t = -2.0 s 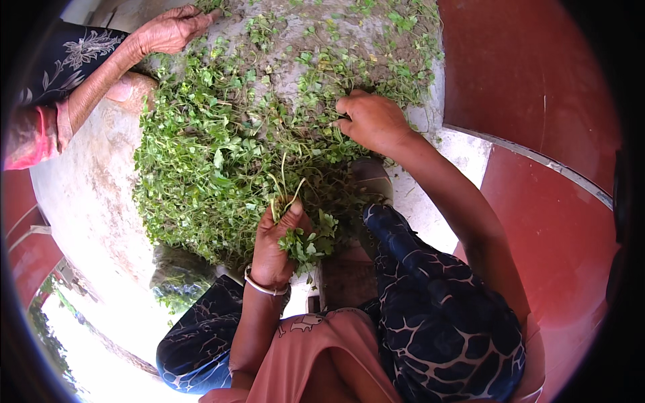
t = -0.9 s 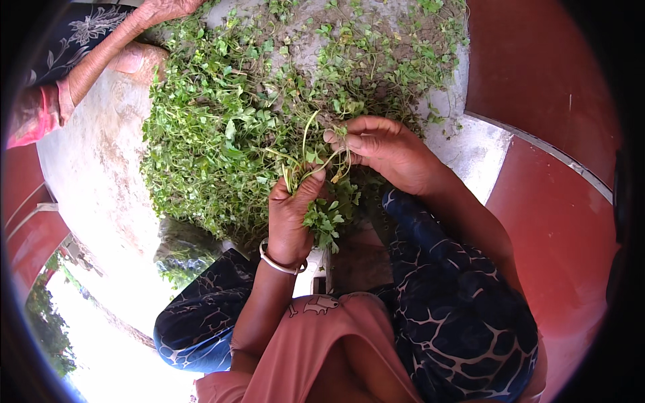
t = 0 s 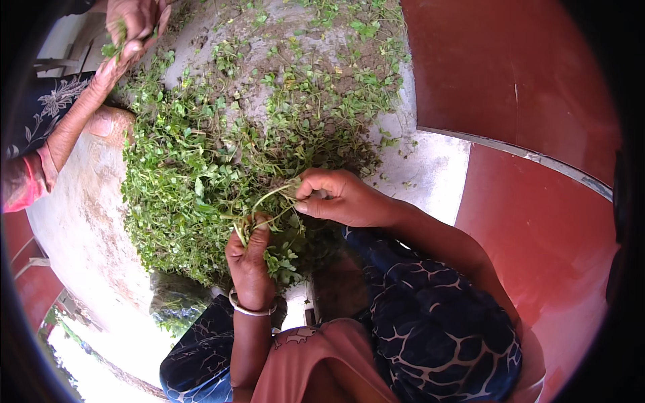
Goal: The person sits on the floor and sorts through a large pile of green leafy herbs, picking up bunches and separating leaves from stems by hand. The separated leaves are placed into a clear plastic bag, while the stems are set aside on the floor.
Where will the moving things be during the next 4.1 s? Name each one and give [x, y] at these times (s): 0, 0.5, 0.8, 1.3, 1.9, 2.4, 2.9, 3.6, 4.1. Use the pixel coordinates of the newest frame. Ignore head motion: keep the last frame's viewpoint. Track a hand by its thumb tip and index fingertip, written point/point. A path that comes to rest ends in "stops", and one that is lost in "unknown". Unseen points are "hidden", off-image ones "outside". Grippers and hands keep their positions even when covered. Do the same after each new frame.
bunch of green herbs with aligned stems: [264, 242] [274, 240] [269, 240] [253, 238] [254, 248] [263, 245] [259, 246] [271, 244] [280, 238]
left hand: [261, 226]/[265, 218] [266, 225]/[274, 219] [261, 222]/[273, 227] [245, 214]/[256, 226] [248, 225]/[255, 235] [255, 220]/[264, 234] [251, 223]/[259, 231] [269, 222]/[272, 211] [284, 223]/[282, 214]
right hand: [302, 211]/[301, 206] [333, 102]/[339, 80] [293, 145]/[288, 125] [328, 15]/[338, 5] [379, 107]/[379, 101] [359, 73]/[366, 70] [358, 75]/[361, 66] [301, 152]/[302, 154] [285, 210]/[282, 206]

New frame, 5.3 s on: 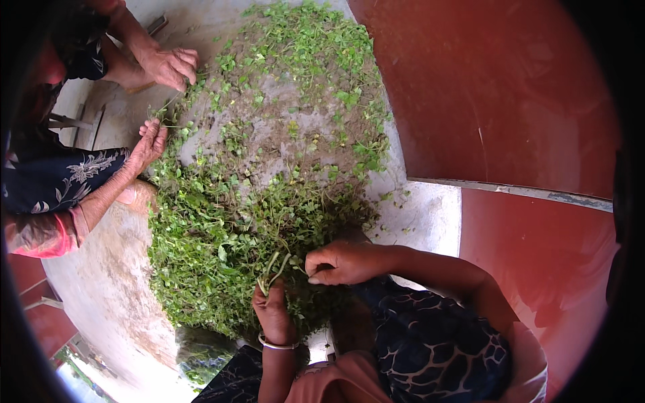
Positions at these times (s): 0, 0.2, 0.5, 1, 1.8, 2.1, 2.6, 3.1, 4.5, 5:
bunch of green herbs with aligned stems: [280, 292] [281, 291] [277, 292] [275, 292] [278, 296] [285, 299] [290, 294] [292, 298] [324, 304] [299, 297]
left hand: [282, 280]/[283, 279] [279, 282]/[280, 278] [275, 278]/[274, 276] [273, 279]/[274, 277] [273, 287]/[275, 282] [281, 287]/[286, 284] [296, 284]/[288, 280] [291, 286]/[295, 281] [321, 299]/[318, 293] [297, 288]/[302, 285]
right hand: [313, 274]/[311, 264] [327, 147]/[331, 121] [338, 117]/[337, 105] [342, 123]/[347, 120] [337, 145]/[336, 135] [357, 156]/[350, 156] [377, 224]/[369, 220] [364, 238]/[363, 233] [363, 303]/[355, 300] [355, 212]/[353, 197]

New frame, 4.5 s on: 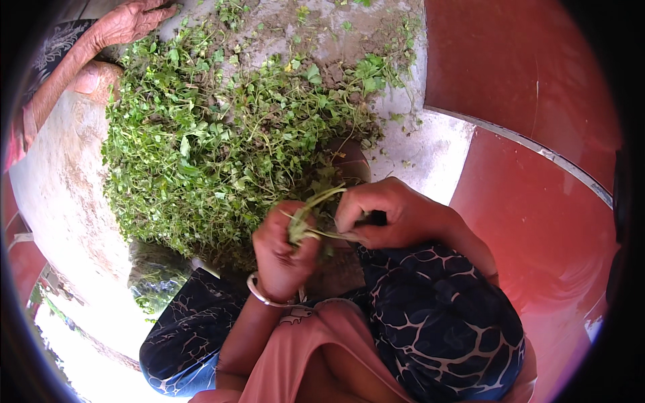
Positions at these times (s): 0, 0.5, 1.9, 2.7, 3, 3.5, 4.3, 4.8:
bunch of green herbs with aligned stems: [304, 228] [275, 214] [301, 228] [274, 215] [274, 214] [292, 223] [293, 215] [295, 213]
broad-leaved herb sprig: [371, 73] [371, 73] [371, 73] [376, 73] [407, 88] [326, 211] hidden hidden
left hand: [302, 221]/[299, 212] [275, 201]/[281, 199] [313, 229]/[311, 218] [276, 199]/[283, 206] [278, 197]/[275, 196] [292, 195]/[304, 196] [303, 205]/[306, 202] [305, 205]/[308, 199]
right hand: [358, 237]/[349, 231] [362, 123]/[364, 104] [344, 221]/[339, 213] [363, 97]/[375, 97] [391, 98]/[387, 94] [337, 211]/[322, 202] [319, 186]/[311, 181] [318, 204]/[316, 195]

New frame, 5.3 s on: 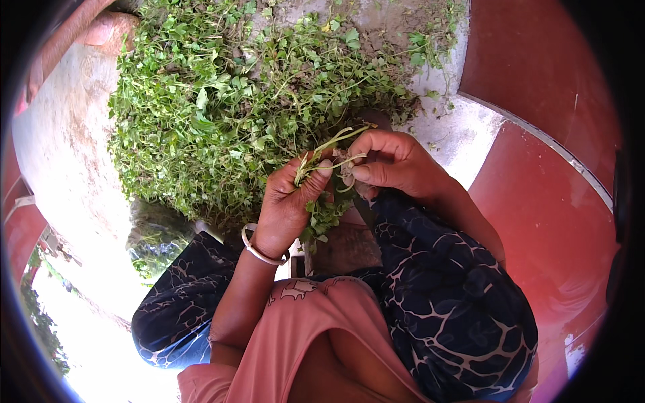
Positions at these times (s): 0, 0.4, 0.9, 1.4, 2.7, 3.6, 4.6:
bunch of green herbs with aligned stems: [317, 183] [322, 183] [328, 190] [292, 179] [316, 189] [306, 175] [282, 169]
left hand: [329, 164]/[338, 154] [337, 176]/[347, 168] [330, 188]/[334, 177] [297, 154]/[308, 159] [336, 170]/[336, 169] [317, 168]/[318, 162] [284, 144]/[289, 151]
right hand: [357, 172]/[357, 166] [358, 155]/[358, 150] [358, 171]/[360, 165] [402, 104]/[408, 95] [356, 223]/[355, 214] [338, 176]/[339, 168] outside

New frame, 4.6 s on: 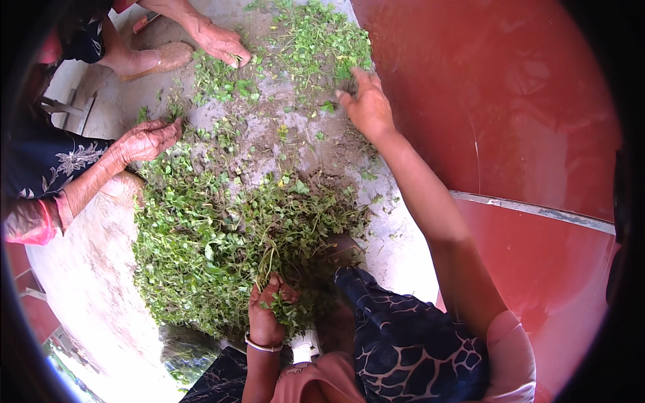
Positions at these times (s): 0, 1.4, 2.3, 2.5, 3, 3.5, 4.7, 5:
bunch of green herbs with aligned stems: [277, 294] [272, 306] [267, 311] [268, 325] outside outside outside outside
tangled clump of herb sprigs: hidden [275, 162] [267, 148] [279, 166] [285, 357] outside outside outside
left hand: [274, 278]/[279, 281] [265, 291]/[268, 291] [262, 298]/[263, 295] [259, 308]/[261, 308] outside outside outside outside
right hand: [343, 93]/[353, 72] [368, 115]/[361, 116] [305, 147]/[305, 144] [316, 171]/[313, 167] [303, 334]/[281, 315] outside outside outside

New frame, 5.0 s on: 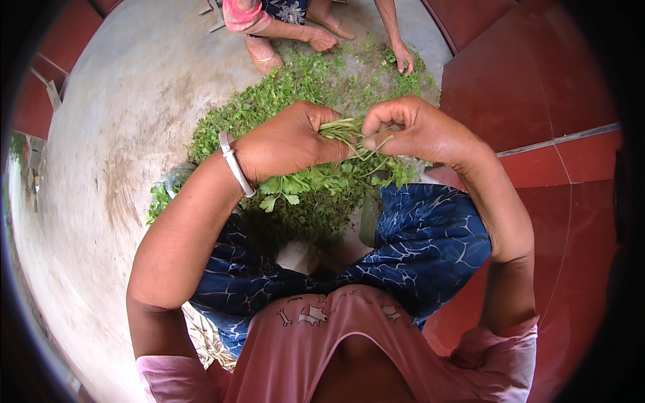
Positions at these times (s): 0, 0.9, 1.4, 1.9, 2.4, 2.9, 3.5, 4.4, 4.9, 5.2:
bunch of green herbs with aligned stems: [321, 156] [283, 117] [295, 121] [336, 139] [337, 141] [313, 114] [328, 128] [344, 120] [369, 142] [384, 144]
tangled clump of herb sprigs: [381, 161] [404, 144] [412, 137] [410, 142] [406, 142] [418, 123] [421, 120] [433, 106] [470, 95] [465, 86]
left hand: [346, 154]/[348, 148] [305, 83]/[311, 82] [332, 93]/[327, 88] [364, 120]/[368, 109] [364, 129]/[372, 115] [335, 79]/[335, 79] [360, 100]/[357, 92] [356, 97]/[359, 84] [402, 123]/[393, 113] [422, 131]/[419, 117]
right hand: [375, 150]/[367, 144] [414, 117]/[411, 125] [422, 104]/[414, 105] [398, 106]/[391, 112] [387, 112]/[385, 120] [415, 83]/[404, 80] [414, 76]/[405, 77] [425, 56]/[412, 61] [476, 47]/[463, 57] [460, 39]/[453, 49]

